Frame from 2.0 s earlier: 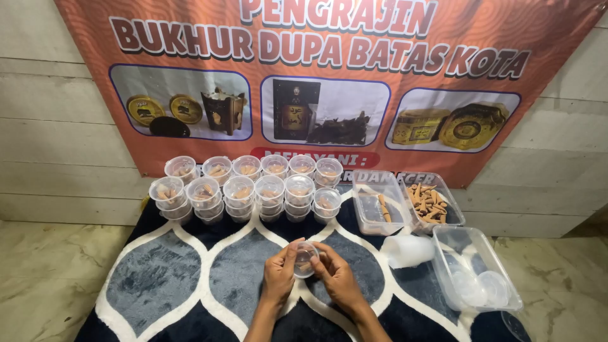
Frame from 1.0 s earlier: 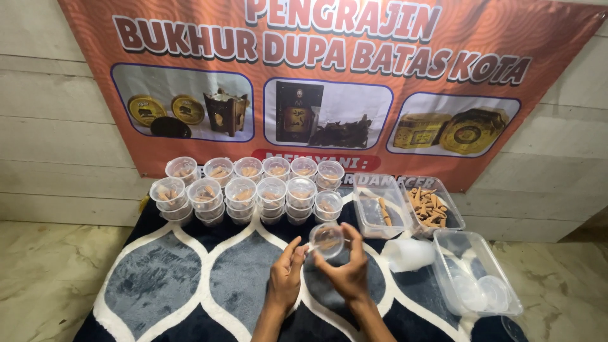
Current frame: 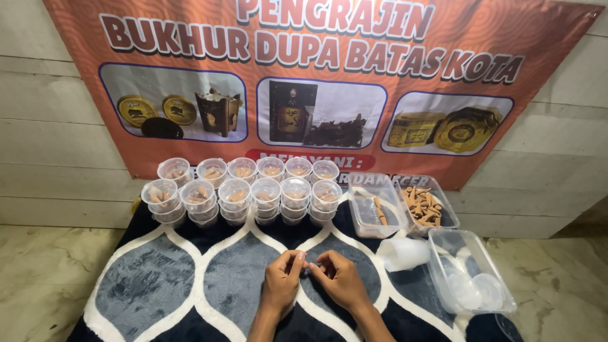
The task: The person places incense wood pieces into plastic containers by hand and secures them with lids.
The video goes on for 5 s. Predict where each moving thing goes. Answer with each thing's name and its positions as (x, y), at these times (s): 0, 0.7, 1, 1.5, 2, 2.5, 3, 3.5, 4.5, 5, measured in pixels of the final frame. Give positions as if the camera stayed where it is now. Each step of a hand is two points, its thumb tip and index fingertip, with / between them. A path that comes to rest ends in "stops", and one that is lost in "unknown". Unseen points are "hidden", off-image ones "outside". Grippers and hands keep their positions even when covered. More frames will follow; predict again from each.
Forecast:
small clear plastic cup: hidden hidden hidden (382, 260) (367, 256) (316, 252) (312, 253) (313, 252) (316, 256) (316, 256)
left hand: (302, 255)/(308, 258) (303, 255)/(308, 259) (327, 268)/(321, 261) (390, 273)/(375, 241) (379, 265)/(366, 244) (329, 265)/(312, 235) (329, 266)/(311, 240) (325, 268)/(313, 236) (322, 274)/(320, 240) (323, 274)/(319, 241)
right hand: (309, 267)/(318, 269) (314, 263)/(319, 260) (406, 241)/(404, 235) (396, 250)/(390, 245) (395, 250)/(391, 245) (393, 223)/(391, 216) (375, 226)/(367, 227) (363, 217)/(362, 212) (368, 212)/(366, 208) (372, 227)/(370, 220)

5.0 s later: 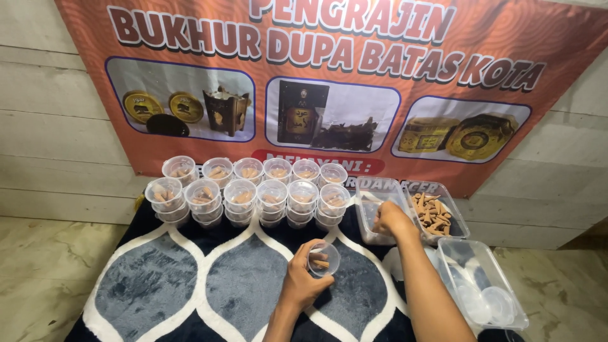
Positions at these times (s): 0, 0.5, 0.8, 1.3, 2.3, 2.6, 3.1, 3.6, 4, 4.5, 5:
right hand: (379, 231)/(378, 224) (347, 223)/(353, 225) (321, 264)/(326, 261) (369, 215)/(366, 209) (372, 216)/(378, 217) (361, 222)/(364, 212) (318, 266)/(317, 255) (388, 208)/(387, 207) (386, 209)/(383, 207) (384, 210)/(379, 208) (383, 215)/(378, 211)

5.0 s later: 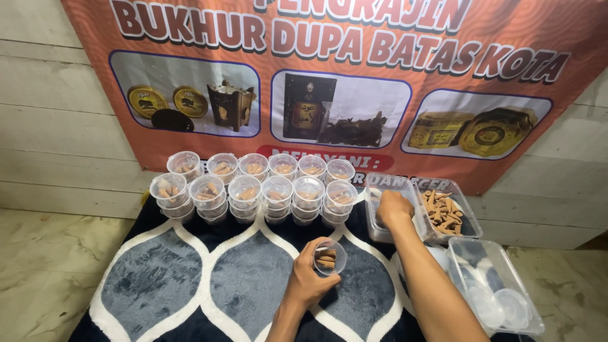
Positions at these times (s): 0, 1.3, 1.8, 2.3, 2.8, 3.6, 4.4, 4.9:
round clear plastic lid: hidden hidden hidden hidden hidden hidden (476, 278) (402, 224)
right hand: (391, 213)/(386, 209) (350, 250)/(341, 243) (393, 223)/(394, 217) (392, 229)/(394, 220) (355, 215)/(356, 207) (440, 239)/(439, 229) (488, 277)/(478, 269) (416, 233)/(414, 223)

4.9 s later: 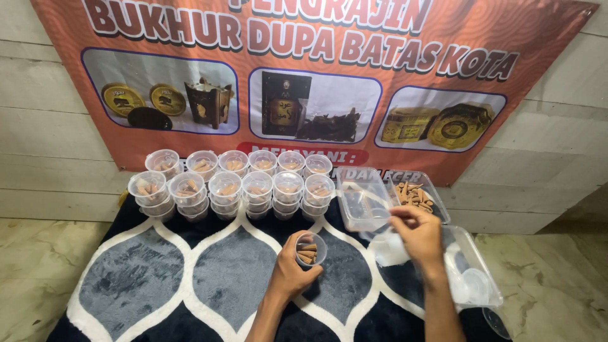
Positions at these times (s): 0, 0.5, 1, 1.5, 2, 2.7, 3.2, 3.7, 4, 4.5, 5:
round clear plastic lid: (377, 212) (309, 247) (305, 247) (302, 245) (306, 246) (307, 251) (303, 250) (302, 246) (301, 247) (303, 250) (304, 253)
left hand: (318, 267)/(312, 235) (292, 249)/(311, 240) (289, 246)/(308, 238) (285, 241)/(304, 236) (290, 243)/(303, 233) (302, 239)/(308, 236) (293, 236)/(303, 232) (284, 238)/(300, 231) (287, 235)/(301, 233) (292, 234)/(301, 235) (294, 235)/(307, 245)
right hand: (390, 219)/(388, 211) (321, 239)/(320, 237) (316, 244)/(314, 241) (302, 267)/(314, 243) (311, 249)/(324, 228) (309, 251)/(323, 240) (312, 248)/(309, 241) (309, 251)/(304, 240) (305, 256)/(303, 234) (307, 254)/(301, 239) (310, 251)/(304, 240)

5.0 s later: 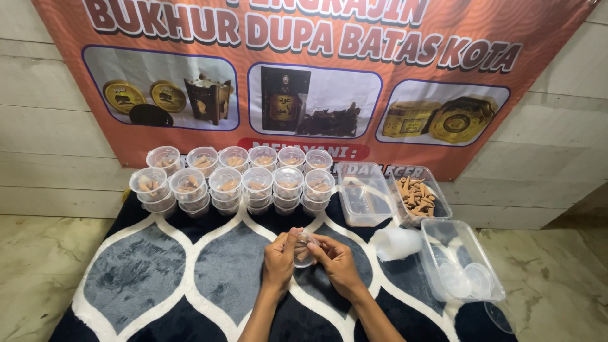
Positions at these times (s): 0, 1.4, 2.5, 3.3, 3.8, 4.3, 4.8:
small clear plastic cup: (303, 252) (302, 249) (293, 244) (146, 231) stops
round clear plastic lid: (303, 248) (302, 246) (294, 239) (144, 226) stops
left hand: (295, 230)/(308, 240) (290, 230)/(303, 231) (301, 258)/(284, 233) (173, 236)/(127, 237) (301, 260)/(292, 256) (294, 260)/(290, 259) (294, 259)/(291, 260)
right hand: (310, 247)/(305, 236) (309, 244)/(299, 231) (303, 249)/(307, 234) (306, 244)/(306, 244) (312, 242)/(314, 241) (356, 219)/(354, 216) (410, 208)/(413, 214)

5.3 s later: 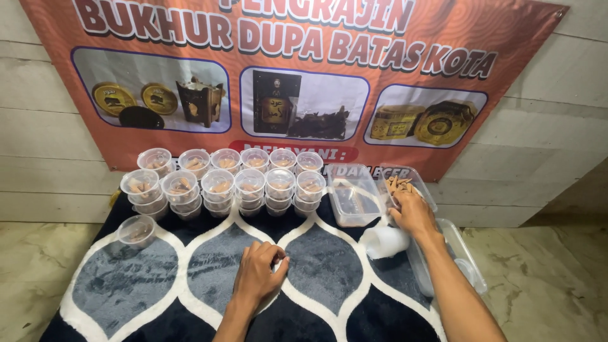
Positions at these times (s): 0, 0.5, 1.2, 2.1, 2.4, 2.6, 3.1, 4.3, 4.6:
clear tub full of incense cones: (405, 192) (381, 165) (358, 194) stops
small clear plastic cup: hidden hidden hidden hidden hidden (368, 247) (364, 245) (293, 248) (292, 249)
left hand: (287, 260)/(284, 261) (287, 260)/(283, 261) (287, 261)/(283, 261) (287, 261)/(283, 260) (339, 267)/(331, 248) (377, 268)/(360, 230) (376, 260)/(361, 230) (311, 262)/(297, 233) (311, 260)/(298, 234)
right hand: (391, 211)/(399, 209) (368, 197)/(372, 191) (336, 211)/(348, 219) (311, 255)/(321, 260) (383, 231)/(378, 224) (382, 238)/(376, 232) (383, 236)/(375, 231) (354, 201)/(352, 197) (347, 206)/(348, 210)

